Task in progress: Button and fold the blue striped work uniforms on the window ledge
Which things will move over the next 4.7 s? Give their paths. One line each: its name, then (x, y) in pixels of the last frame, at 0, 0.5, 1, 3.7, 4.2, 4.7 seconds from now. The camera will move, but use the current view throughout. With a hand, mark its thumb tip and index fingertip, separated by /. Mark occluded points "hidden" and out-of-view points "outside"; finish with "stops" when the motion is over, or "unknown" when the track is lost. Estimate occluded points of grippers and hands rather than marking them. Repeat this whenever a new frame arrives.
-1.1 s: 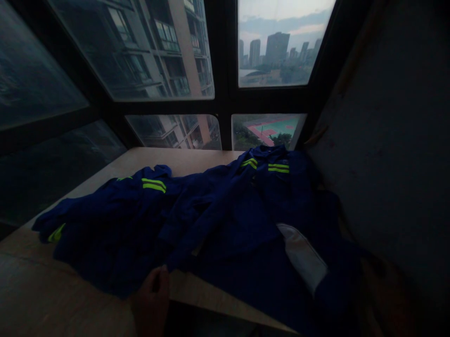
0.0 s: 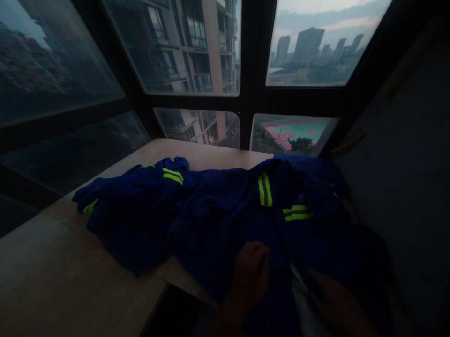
blue work jacket with neon stripes: (278, 253) (276, 252) (276, 256) (143, 190) (143, 195) (143, 195)
left hand: (264, 259)/(271, 251) (268, 228)/(272, 215) (272, 213)/(274, 212) (161, 179)/(154, 177) (197, 213)/(197, 203) (228, 212)/(230, 215)
right hand: (308, 284)/(302, 271) (274, 212)/(275, 209) (279, 213)/(277, 216) (286, 246)/(280, 243) (290, 237)/(284, 232) (308, 205)/(297, 192)

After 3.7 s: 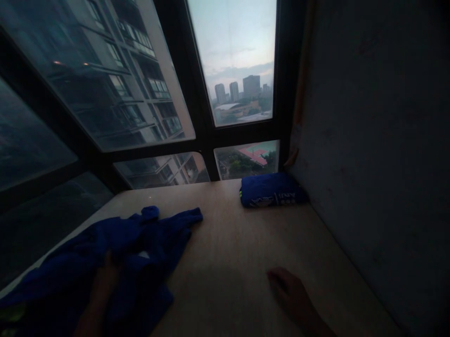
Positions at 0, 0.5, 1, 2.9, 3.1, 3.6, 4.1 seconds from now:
blue work jacket with neon stripes and white logo: (272, 191) (272, 191) (272, 191) (251, 266) (251, 251) (253, 259) (254, 256)
left hand: (123, 246)/(115, 245) (169, 275)/(169, 262) (208, 258)/(211, 261) unknown
right hand: (272, 279)/(267, 277) (274, 265)/(269, 262) (283, 223)/(271, 212) (250, 227)/(248, 217) (259, 261)/(252, 238) (265, 262)/(257, 260) (277, 178)/(279, 174)

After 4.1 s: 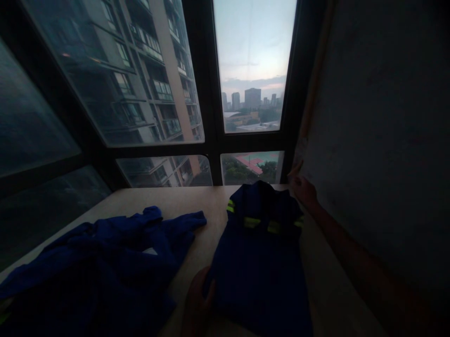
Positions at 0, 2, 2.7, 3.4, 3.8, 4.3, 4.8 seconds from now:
blue work jacket with neon stripes and white logo: (260, 262) (253, 259) (253, 264) (267, 272) (268, 278) stops
left hand: (212, 280)/(212, 268) (194, 291)/(198, 283) (202, 295)/(203, 284) (186, 270)/(184, 257) (229, 306)/(234, 293) (229, 287)/(231, 283) (240, 327)/(246, 303)
right hand: (286, 186)/(288, 183) (266, 282)/(259, 268) (259, 275)/(252, 273) unknown

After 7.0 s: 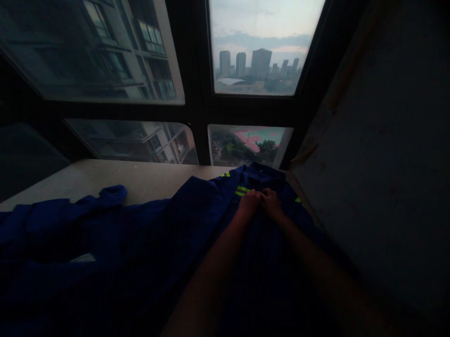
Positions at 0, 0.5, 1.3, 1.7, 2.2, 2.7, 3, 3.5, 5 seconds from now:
blue work jacket with neon stripes and white logo: (260, 248) (262, 247) (259, 245) (255, 255) (242, 286) (236, 314) (240, 331) (241, 336) outside
left hand: (256, 198)/(257, 197) (257, 199)/(257, 198) (261, 203)/(258, 197) (250, 224)/(250, 225) outside outside outside outside (166, 322)/(179, 299)
right hand: (260, 199)/(256, 193) (260, 199)/(256, 193) (260, 200)/(257, 196) (263, 201)/(257, 194) (263, 202)/(257, 196) (215, 300)/(211, 300) (212, 322)/(222, 330) (216, 309)/(219, 314) (238, 298)/(240, 271)

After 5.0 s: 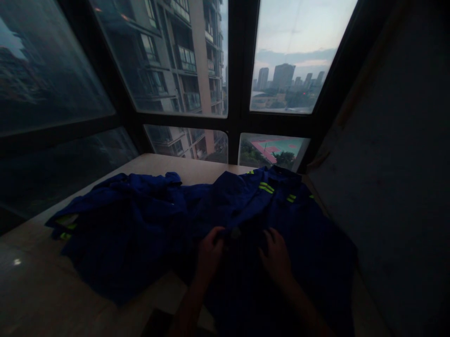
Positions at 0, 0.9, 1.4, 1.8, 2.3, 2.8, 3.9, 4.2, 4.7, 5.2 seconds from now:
blue work jacket with neon stripes and white logo: (264, 242) (263, 245) (245, 241) (234, 244) (243, 233) (244, 238) (143, 193) (139, 197) stops
left hand: (223, 237)/(228, 231) (208, 228)/(207, 223) (214, 211)/(216, 206) (204, 212)/(209, 211) (239, 241)/(225, 217) (234, 231)/(233, 226) (172, 196)/(168, 186) (241, 234)/(244, 235) (247, 246)/(248, 253) (247, 246)/(249, 253)
right hand: (261, 246)/(263, 232) (274, 247)/(273, 246) (266, 158)/(265, 152) (275, 184)/(274, 177) unknown

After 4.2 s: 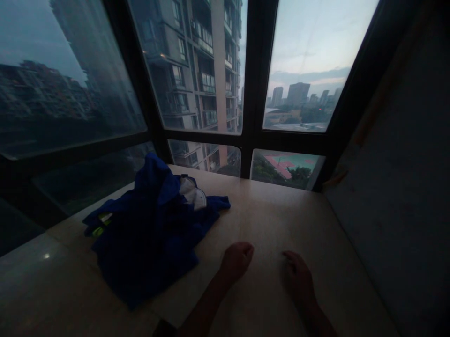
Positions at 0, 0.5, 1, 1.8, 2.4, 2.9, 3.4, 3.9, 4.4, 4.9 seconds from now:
blue work jacket with neon stripes and white logo: (158, 204) (158, 204) (158, 204) (158, 204) (158, 204) (158, 204) (158, 204) (158, 204) (158, 204) (166, 194)
left hand: (252, 250)/(254, 252) (257, 265)/(258, 273) (257, 264)/(259, 273) (257, 264)/(258, 272) (257, 265)/(258, 272) (258, 264)/(258, 272) (258, 264)/(259, 272) (239, 245)/(241, 243) (167, 183)/(136, 176) (182, 199)/(178, 185)
right hand: (286, 261)/(281, 256) (261, 263)/(261, 274) stops

